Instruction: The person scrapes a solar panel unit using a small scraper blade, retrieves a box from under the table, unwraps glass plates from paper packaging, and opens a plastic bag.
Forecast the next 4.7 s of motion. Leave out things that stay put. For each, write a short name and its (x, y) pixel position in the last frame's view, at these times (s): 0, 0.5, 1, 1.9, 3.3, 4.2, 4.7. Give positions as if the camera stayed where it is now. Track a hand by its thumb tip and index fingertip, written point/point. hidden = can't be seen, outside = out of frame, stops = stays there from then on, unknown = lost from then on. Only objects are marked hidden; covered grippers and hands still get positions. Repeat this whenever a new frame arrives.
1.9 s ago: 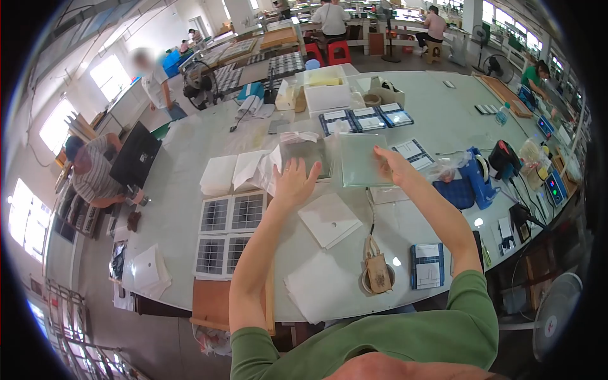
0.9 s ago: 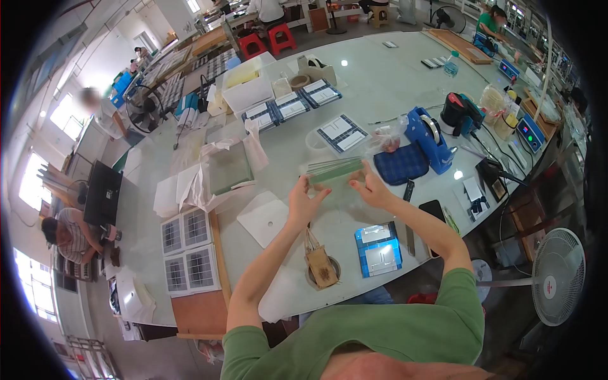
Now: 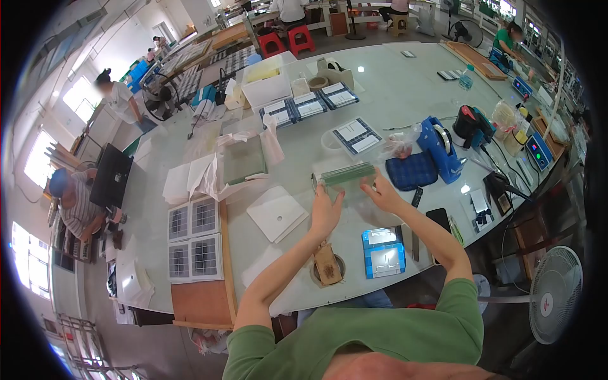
stack of greenish glass plates: (345, 179) (347, 177) (338, 175) (330, 191) stops
right hand: (363, 189)/(364, 171) (363, 191)/(366, 168) (340, 184)/(343, 148) (305, 195)/(300, 157) (250, 151)/(257, 149) (241, 152)/(245, 157) (249, 162)/(258, 160)

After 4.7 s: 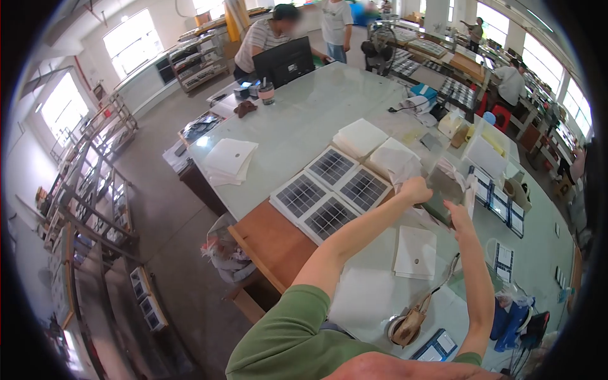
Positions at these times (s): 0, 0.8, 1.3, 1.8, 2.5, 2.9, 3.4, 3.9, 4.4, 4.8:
stack of greenish glass plates: (443, 194) (429, 207) (429, 201) (424, 193) (417, 193) (415, 191) (415, 191) (420, 189) (468, 176) (493, 277)
left hand: (432, 193)/(420, 192) (423, 193)/(417, 190) (433, 186)/(416, 187) (425, 180)/(414, 186) (415, 177)/(409, 180) (410, 174)/(404, 183) (413, 176)/(406, 182) (416, 169)/(414, 180) (463, 179)/(457, 178) (484, 284)/(480, 271)
right hand: (446, 201)/(448, 205) (446, 202)/(440, 205) (438, 204)/(445, 211) (435, 193)/(447, 194) (434, 197)/(438, 201) (439, 191)/(437, 203) (443, 186)/(437, 199) (440, 177)/(431, 196) (475, 186)/(472, 188) (497, 290)/(509, 284)

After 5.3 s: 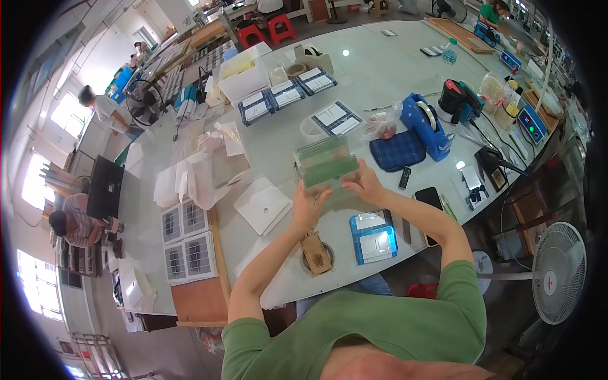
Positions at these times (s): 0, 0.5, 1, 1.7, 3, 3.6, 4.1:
stack of greenish glass plates: (229, 168) (229, 168) (229, 168) (229, 168) (226, 167) (228, 164) (216, 177)
left hand: (331, 193)/(315, 181) (328, 187)/(307, 181) (326, 186)/(301, 180) (200, 174)/(200, 171) (218, 175)/(213, 175) (202, 161)/(211, 162) (206, 170)/(211, 170)
right hand: (342, 184)/(349, 163) (342, 184)/(354, 161) (341, 181)/(359, 159) (222, 184)/(219, 182) (226, 152)/(228, 153) (239, 150)/(238, 154) (228, 163)/(227, 169)

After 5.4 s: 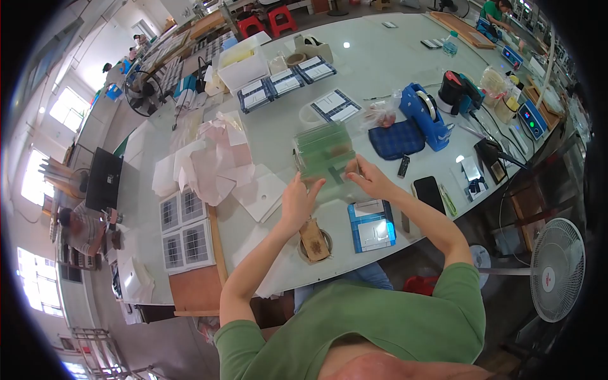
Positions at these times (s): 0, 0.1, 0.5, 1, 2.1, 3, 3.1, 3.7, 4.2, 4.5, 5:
pinkish-white wrapping paper: (216, 160) (216, 160) (216, 160) (216, 160) (161, 245) (230, 373) (234, 376) (257, 363) (265, 368) (272, 375) (273, 374)
left hand: (322, 182)/(309, 186) (324, 183)/(308, 183) (323, 180)/(300, 176) (307, 185)/(290, 178) (163, 240)/(169, 227) (235, 358)/(230, 342) (234, 356)/(229, 340) (249, 340)/(249, 337) (261, 359)/(257, 347) (265, 367)/(254, 353) (288, 362)/(281, 348)
right hand: (350, 176)/(351, 170) (350, 175)/(352, 169) (350, 177)/(354, 163) (324, 182)/(309, 149) (193, 256)/(176, 251) outside/(210, 376) outside/(218, 379) (252, 365)/(253, 364) (263, 364)/(262, 365) (269, 368)/(263, 364) (261, 362)/(260, 359)

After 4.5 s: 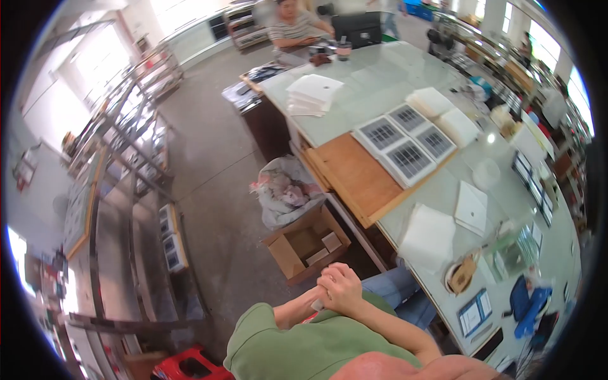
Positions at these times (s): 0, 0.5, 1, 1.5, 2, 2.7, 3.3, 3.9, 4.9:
pinkish-white wrapping paper: (321, 300) (320, 299) (322, 283) (319, 281) (331, 269) (290, 184) hidden hidden hidden
open brown cardboard box: (306, 243) (306, 243) (306, 243) (306, 243) (306, 243) (306, 243) (311, 243) hidden (323, 248)
left hand: (298, 278)/(312, 260) (313, 299)/(325, 285) (325, 274)/(337, 274) (322, 266)/(333, 266) (329, 260)/(337, 259) (330, 256)/(332, 264) (324, 253)/(325, 255) (430, 295)/(433, 294) (311, 90)/(308, 97)
right hand: (320, 290)/(324, 283) (322, 278)/(323, 274) (327, 263)/(325, 264) (321, 263)/(321, 262) (336, 254)/(346, 239) (342, 271)/(341, 267) (496, 287)/(508, 235) (517, 332)/(531, 303) (486, 278)/(482, 275)

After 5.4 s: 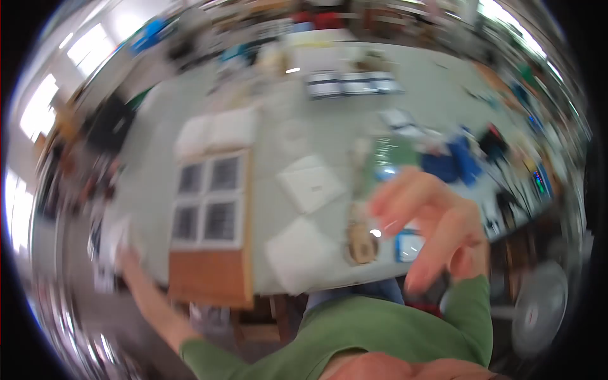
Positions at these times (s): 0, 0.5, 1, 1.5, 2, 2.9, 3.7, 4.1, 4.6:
stack of white square sheets: (118, 239) (134, 237) (166, 233) (241, 221) (278, 225) (204, 279) (195, 271) (199, 269) (192, 300)

